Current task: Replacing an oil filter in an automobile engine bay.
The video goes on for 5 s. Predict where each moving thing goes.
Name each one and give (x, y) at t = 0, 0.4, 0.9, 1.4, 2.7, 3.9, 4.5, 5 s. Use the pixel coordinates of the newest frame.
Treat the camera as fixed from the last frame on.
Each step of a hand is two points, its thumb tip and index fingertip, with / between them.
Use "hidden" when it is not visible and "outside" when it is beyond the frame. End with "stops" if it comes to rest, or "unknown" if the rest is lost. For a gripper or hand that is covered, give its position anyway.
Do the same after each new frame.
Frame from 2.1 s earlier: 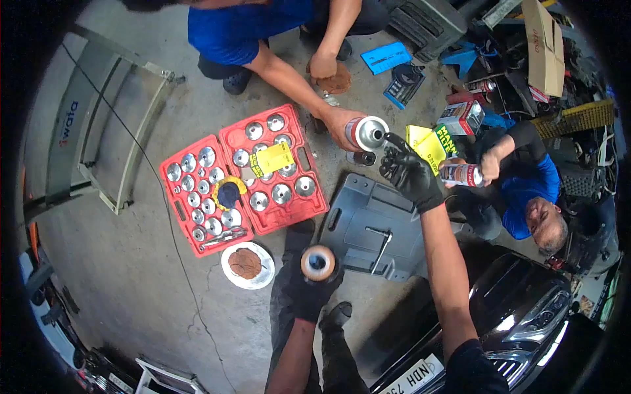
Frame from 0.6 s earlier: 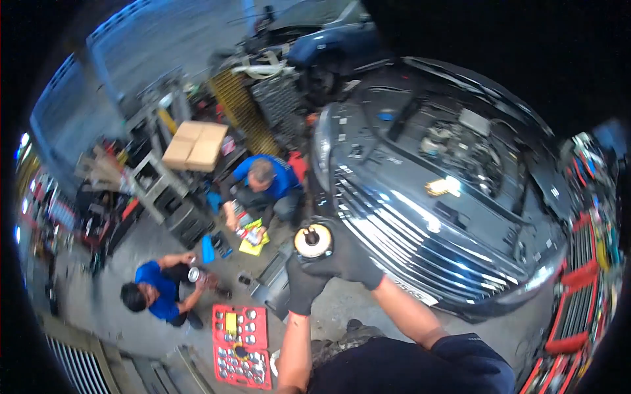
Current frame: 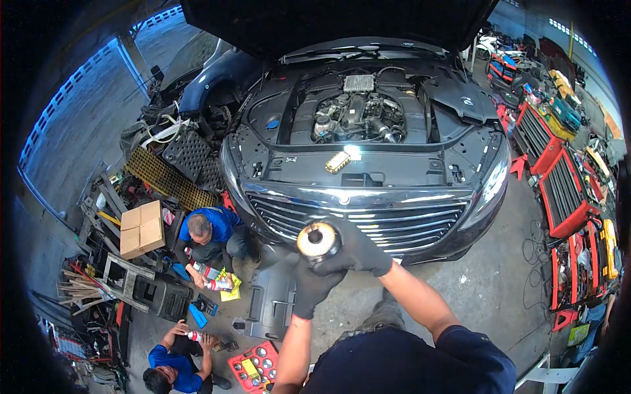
black oil filter cap with cartridge: (318, 242) (374, 228) (367, 224) (293, 296) (316, 327) (315, 328) (315, 328) (296, 328)
brown rag: (316, 381) (316, 381) (316, 381) (316, 381) (323, 383) (326, 354) (314, 380) (314, 380)
left hand: (344, 275)/(331, 248) (394, 255)/(381, 220) (395, 250)/(373, 222) (311, 298)/(284, 308) (323, 389)/(316, 385) (318, 359)/(319, 353) (324, 336)/(310, 343) (306, 326)/(298, 323)
right hand: (319, 270)/(308, 229) (389, 241)/(363, 213) (383, 236)/(345, 229) (299, 318)/(276, 297) (324, 333)/(307, 323) (338, 356)/(327, 358) (328, 326)/(321, 318) (316, 322)/(309, 318)

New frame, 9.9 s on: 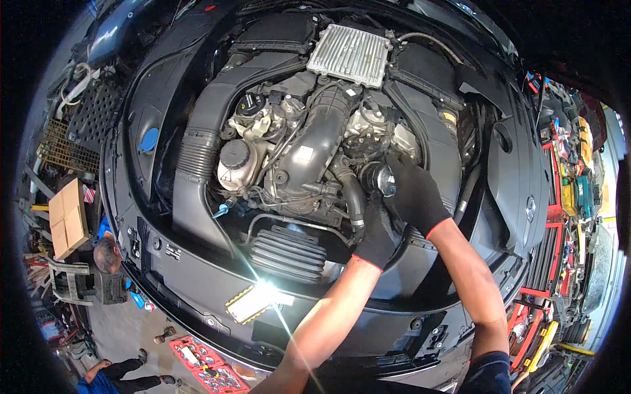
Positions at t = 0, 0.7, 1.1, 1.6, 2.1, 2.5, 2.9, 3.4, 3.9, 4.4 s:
black oil filter cap with cartridge: (379, 179) (380, 180) (377, 178) (374, 179) (389, 175) (395, 164) (390, 171) (387, 173) (380, 179) (373, 177)
yellow and black work light: (250, 302) (250, 302) (250, 302) (250, 302) (250, 302) (250, 302) (250, 302) (251, 297) (314, 207) (352, 173)
left hand: (375, 184)/(391, 175) (380, 189)/(388, 177) (382, 186)/(392, 176) (373, 199)/(383, 191) (255, 290)/(245, 258) (169, 258)/(168, 244) (202, 281)/(190, 260) (251, 317)/(249, 276) (295, 230)/(320, 183) (347, 189)/(352, 156)
right hand: (389, 193)/(393, 161) (392, 195)/(389, 161) (391, 185)/(383, 158) (389, 192)/(375, 163) (394, 188)/(384, 153) (395, 181)/(385, 145) (387, 180)/(382, 153) (402, 178)/(395, 167) (387, 192)/(375, 168) (384, 189)/(380, 172)

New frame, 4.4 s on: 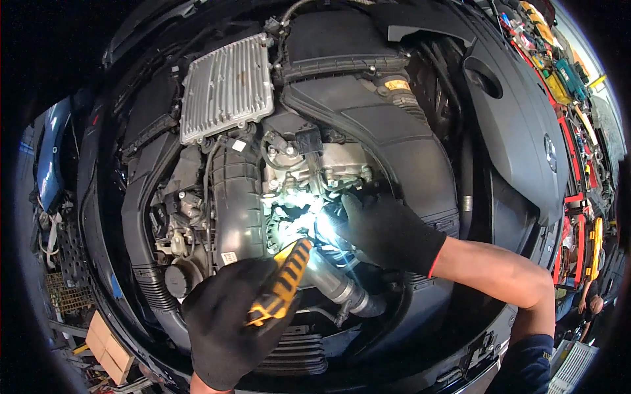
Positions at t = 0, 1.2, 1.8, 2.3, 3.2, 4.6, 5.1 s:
black oil filter cap with cartridge: (333, 225) (339, 228) (345, 230) (338, 230) (338, 228) (338, 230) (346, 230)
yellow and black work light: (281, 283) (238, 313) (284, 333) (262, 323) (251, 302) (281, 334) (294, 334)
left hand: (289, 301)/(266, 265) (260, 324)/(238, 301) (274, 335)/(272, 325) (269, 329)/(266, 316) (260, 315)/(254, 303) (300, 382)/(284, 360) (258, 378)/(262, 360)
right hand: (354, 232)/(339, 214) (369, 243)/(346, 217) (355, 253)/(348, 209) (355, 244)/(343, 210) (360, 251)/(341, 219) (348, 253)/(343, 209) (349, 249)/(348, 219)

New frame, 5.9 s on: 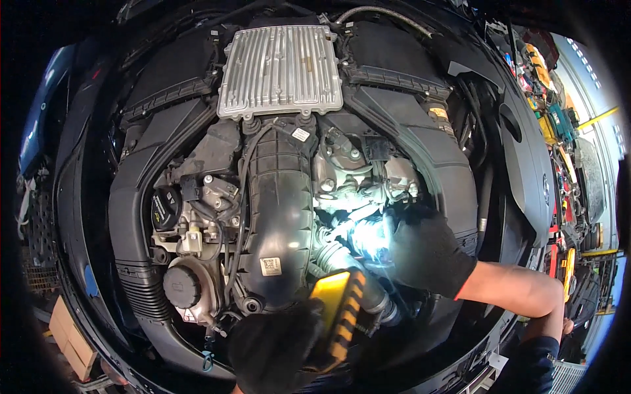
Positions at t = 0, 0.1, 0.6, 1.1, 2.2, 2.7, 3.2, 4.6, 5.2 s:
black oil filter cap with cartridge: (370, 239) (375, 239) (376, 239) (377, 237) (382, 239) (379, 242) (380, 241) hidden hidden
yellow and black work light: (333, 319) (323, 314) (338, 322) (338, 333) (354, 332) (367, 342) (367, 341) outside hidden
left hand: (334, 340)/(323, 321) (320, 331)/(296, 308) (328, 341)/(309, 323) (316, 340)/(304, 328) (331, 356)/(337, 352) (341, 349)/(347, 347) (340, 357)/(352, 350) outside (254, 384)/(256, 385)
right hand: (384, 257)/(395, 224) (387, 256)/(401, 227) (381, 252)/(391, 235) (378, 257)/(385, 232) (383, 247)/(385, 227) (390, 256)/(377, 228) (386, 245)/(372, 223) outside outside

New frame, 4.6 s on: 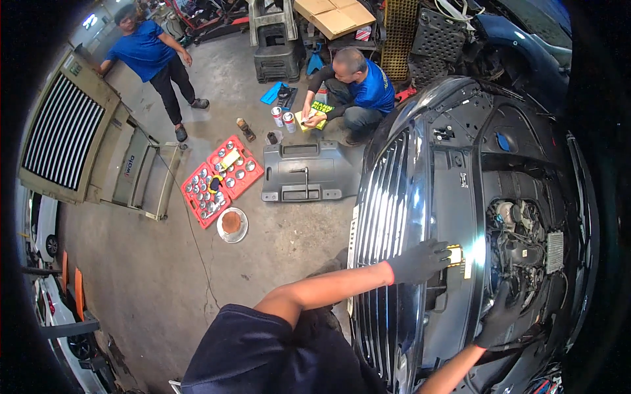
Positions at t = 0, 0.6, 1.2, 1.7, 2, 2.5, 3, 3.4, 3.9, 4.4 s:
ratchet wrench with extension: (307, 179) (307, 179) (306, 187) (345, 202) (462, 308) (526, 350) (536, 314) (527, 315) (527, 319) (522, 312)
left hand: (433, 271)/(449, 261) (299, 192)/(291, 192) (307, 187)/(309, 178) (348, 196)/(360, 200) (456, 306)/(459, 297) (497, 304)/(508, 299) (487, 303)/(501, 293) (488, 302)/(502, 293) (488, 302)/(501, 292) (495, 304)/(504, 294)
right hand: (508, 286)/(520, 279) (310, 242)/(322, 238) (304, 236)/(316, 235) (337, 232)/(360, 220) (446, 315)/(459, 304) (529, 339)/(533, 342) (538, 302)/(541, 304) (533, 296)/(536, 298) (529, 308)/(532, 310) (526, 304)/(529, 307)

